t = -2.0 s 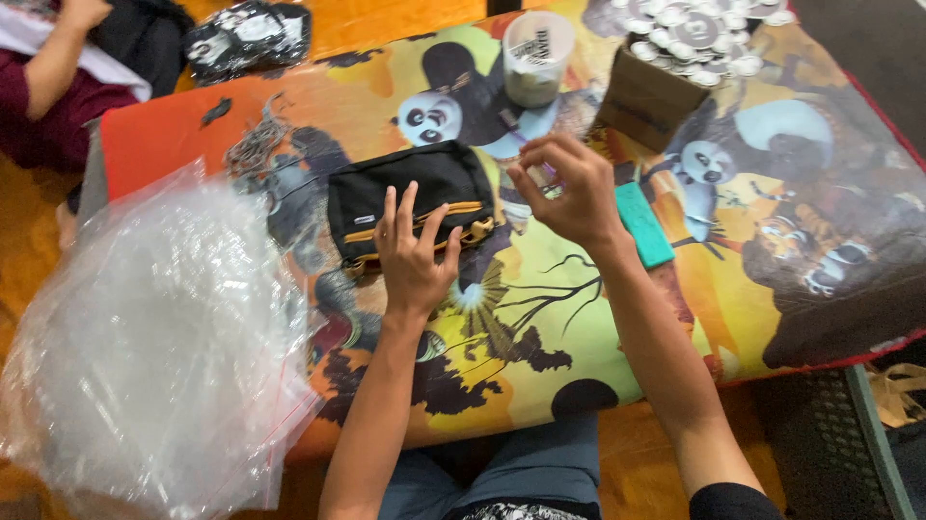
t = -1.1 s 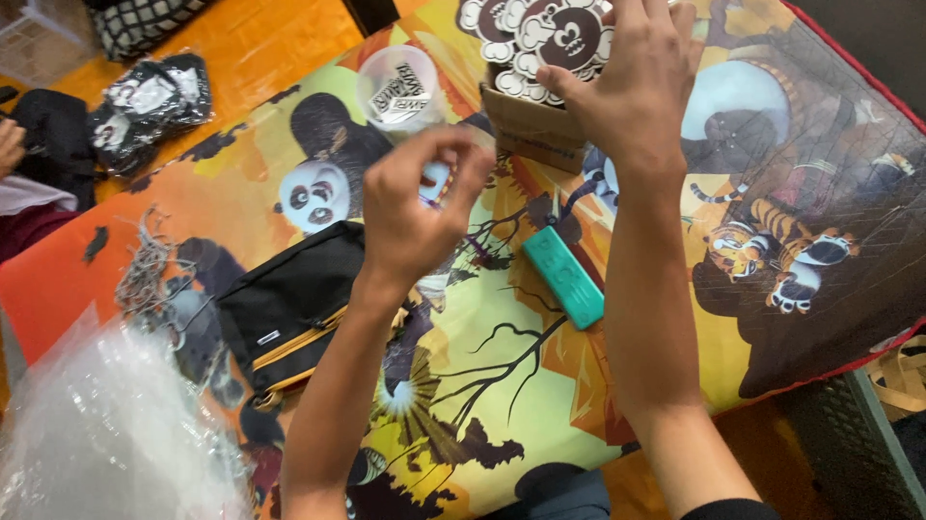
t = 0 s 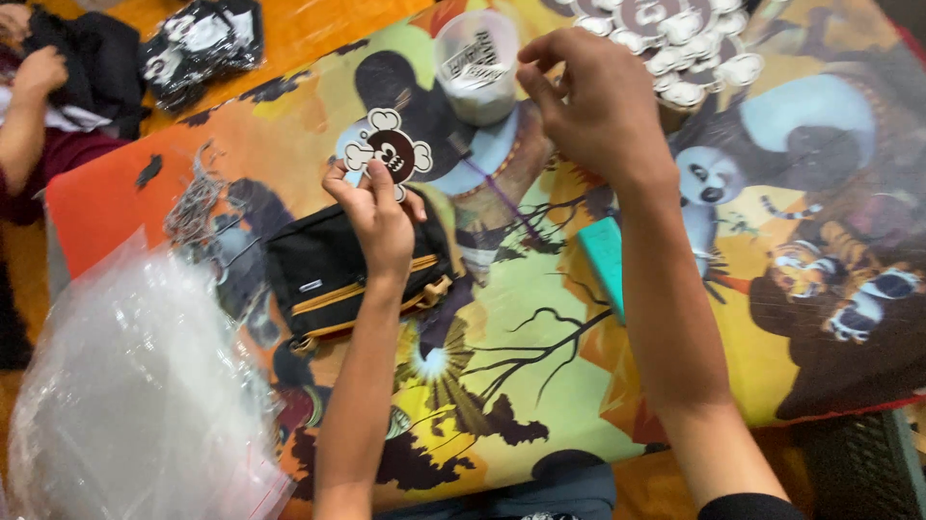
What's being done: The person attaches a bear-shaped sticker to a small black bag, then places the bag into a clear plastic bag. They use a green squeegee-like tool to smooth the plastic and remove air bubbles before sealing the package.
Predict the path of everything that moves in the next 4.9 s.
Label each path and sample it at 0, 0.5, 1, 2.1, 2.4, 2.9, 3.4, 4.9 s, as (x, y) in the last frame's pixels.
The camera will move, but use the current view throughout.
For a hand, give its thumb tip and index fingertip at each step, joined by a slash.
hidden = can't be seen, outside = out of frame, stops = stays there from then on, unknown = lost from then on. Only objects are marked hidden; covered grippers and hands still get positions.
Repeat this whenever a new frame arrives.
bear-shaped skull tag: (388, 153) (343, 200) (303, 280) (307, 296) (307, 296) (327, 291) (365, 277) (332, 279)
thin gray tag string: hidden hidden hidden (224, 230) (230, 231) (273, 239) (335, 251) (322, 275)
left hand: (373, 163)/(363, 172) (322, 216)/(318, 198) (293, 284)/(260, 262) (230, 285)/(202, 277) (226, 285)/(200, 275) (294, 274)/(274, 261) (370, 298)/(336, 253) (319, 279)/(315, 275)
right hand: (523, 74)/(523, 60) (445, 157)/(436, 98) (360, 272)/(338, 233) (236, 227)/(223, 221) (240, 226)/(238, 224) (272, 258)/(260, 261) (344, 264)/(351, 267) (330, 277)/(323, 269)

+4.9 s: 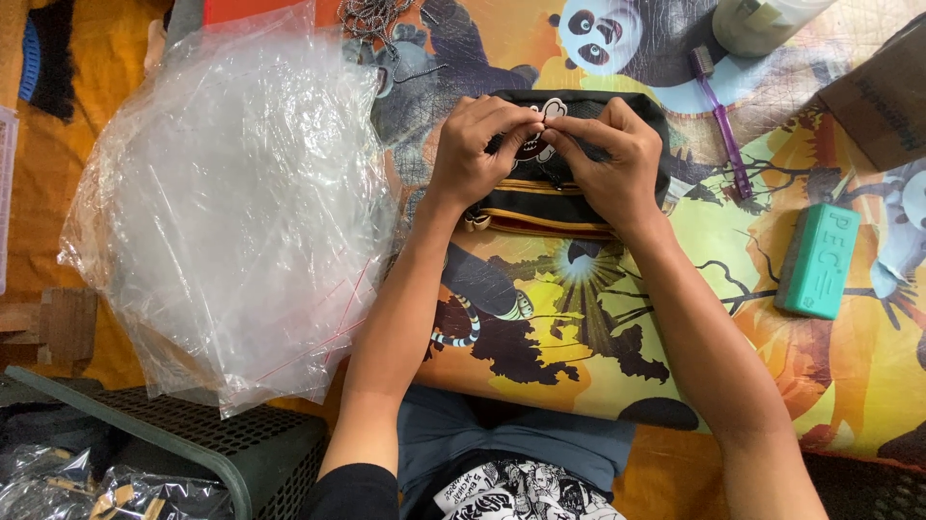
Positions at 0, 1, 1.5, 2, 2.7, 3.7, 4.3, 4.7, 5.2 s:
bear-shaped skull tag: (537, 136) (549, 121) (553, 122) (554, 119) (558, 118) (567, 115) (562, 108) (549, 94) (540, 89)
left hand: (537, 126)/(539, 119) (535, 122)/(542, 83) (538, 124)/(547, 83) (539, 125)/(548, 84) (538, 125)/(553, 84) (548, 131)/(561, 91) (533, 119)/(555, 88) (521, 111)/(548, 91) (516, 107)/(542, 88)
right hand: (548, 130)/(553, 116) (558, 123)/(569, 118) (564, 116)/(571, 118) (560, 121)/(570, 122) (562, 119)/(568, 119) (573, 122)/(565, 111) (572, 125)/(568, 125) (582, 116)/(580, 113) (578, 115)/(576, 115)

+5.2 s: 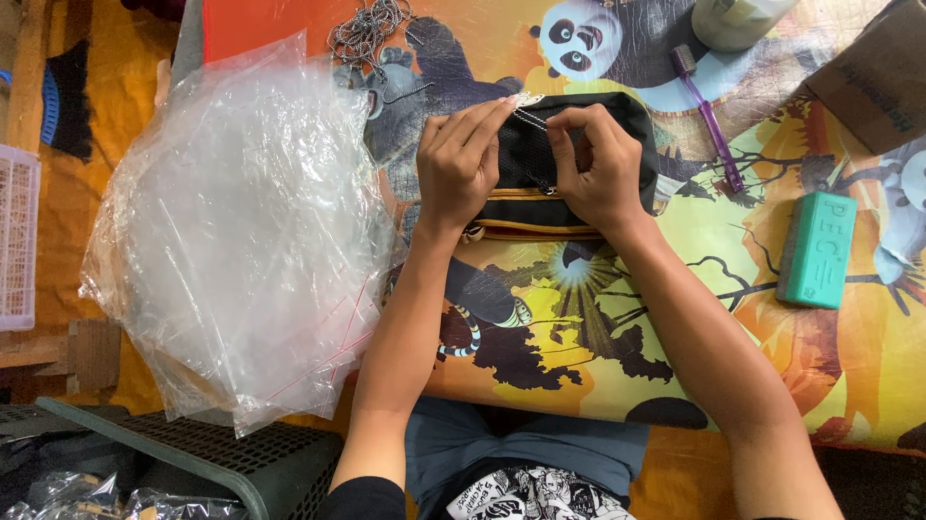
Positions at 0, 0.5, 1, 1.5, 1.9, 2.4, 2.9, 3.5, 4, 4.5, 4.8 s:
bear-shaped skull tag: (519, 101) (512, 98) (528, 121) (526, 127) (526, 125) (525, 122) (526, 122) (604, 142) (595, 161) (587, 176) (583, 185)
thin gray tag string: (532, 120) (528, 119) (544, 139) (539, 137) (532, 140) (528, 141) (526, 140) (615, 96) (574, 143) (543, 179) hidden
left hand: (497, 121)/(519, 101) (489, 116)/(508, 96) (544, 152)/(545, 130) (530, 141)/(528, 140) (530, 143)/(528, 141) (532, 148)/(532, 148) (526, 146)/(527, 148) (536, 150)/(510, 140) (540, 191)/(536, 184) (539, 171)/(529, 180) (539, 177)/(527, 185)
right hand: (557, 124)/(555, 124) (554, 126)/(555, 127) (544, 133)/(541, 133) (559, 123)/(548, 116) (540, 134)/(538, 136) (539, 135)/(537, 134) (532, 142)/(531, 133) (646, 74)/(650, 81) (579, 169)/(584, 166) (551, 182)/(555, 175) (551, 190)/(553, 185)

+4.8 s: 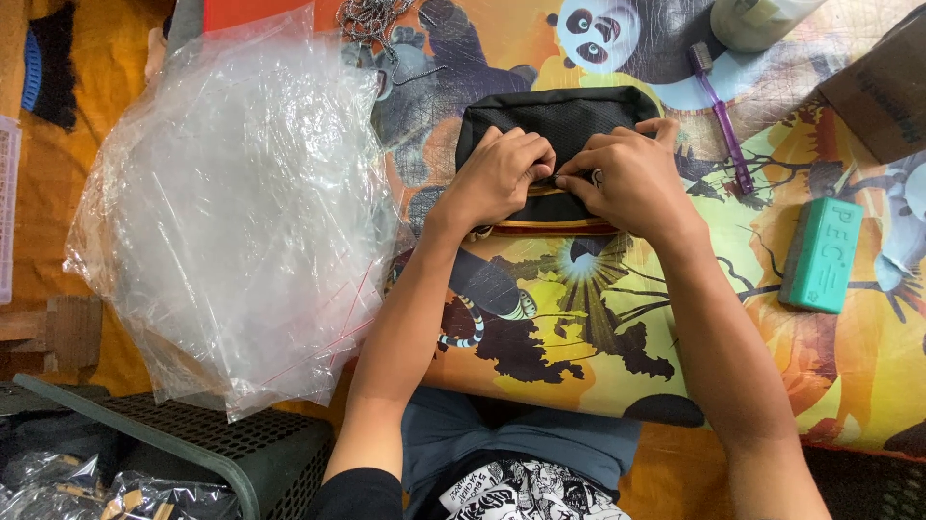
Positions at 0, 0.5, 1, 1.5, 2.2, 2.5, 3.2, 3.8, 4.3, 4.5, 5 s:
left hand: (553, 168)/(540, 175) (555, 162)/(535, 172) (557, 161)/(543, 169) (564, 146)/(562, 153) (571, 152)/(570, 154) (565, 165)/(568, 148) (550, 153)/(558, 151) (544, 157)/(546, 162) (554, 165)/(568, 162) stops
right hand: (564, 181)/(567, 177) (568, 182)/(572, 179) (575, 185)/(576, 181) (565, 160)/(565, 152) (564, 162)/(560, 151) (571, 157)/(564, 149) (571, 154)/(570, 149) (563, 160)/(561, 156) (565, 168)/(566, 150) (569, 167)/(570, 157) (570, 171)/(572, 160)

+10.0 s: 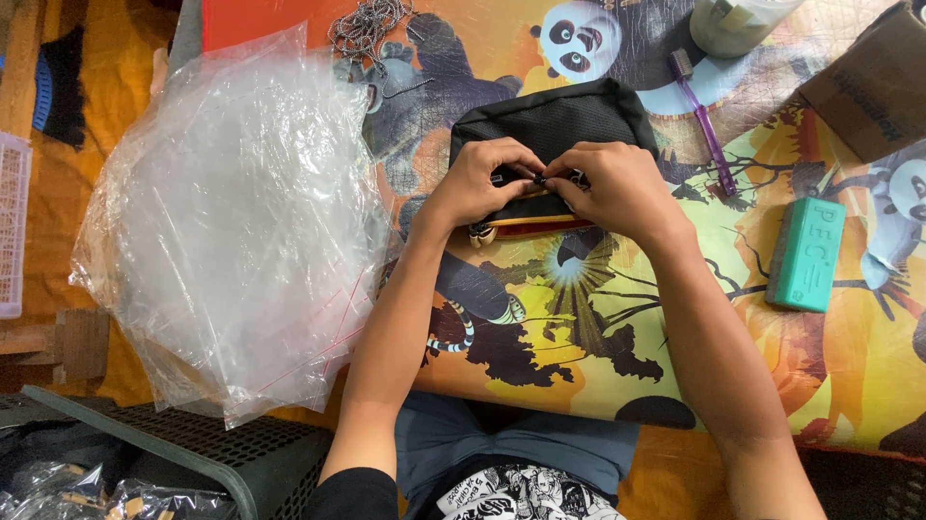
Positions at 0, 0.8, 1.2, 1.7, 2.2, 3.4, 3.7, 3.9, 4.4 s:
bear-shaped skull tag: (577, 178) (579, 175) (579, 168) (589, 160) (584, 166) (569, 134) stops
thin gray tag string: (538, 179) (547, 172) (546, 166) (553, 145) (549, 153) (533, 152) stops
left hand: (534, 185)/(544, 173) (542, 179)/(542, 176) (543, 169)/(544, 174) (544, 158)/(549, 153) (540, 153)/(556, 134) (530, 140)/(527, 155) (528, 138)/(529, 159) (532, 143)/(528, 157) (533, 160)/(535, 106)
right hand: (554, 181)/(552, 174) (549, 186)/(555, 177) (546, 173)/(551, 167) (559, 159)/(556, 148) (561, 160)/(552, 150) (565, 169)/(567, 157) (575, 158)/(579, 152) (574, 145)/(589, 143) (577, 143)/(597, 122)

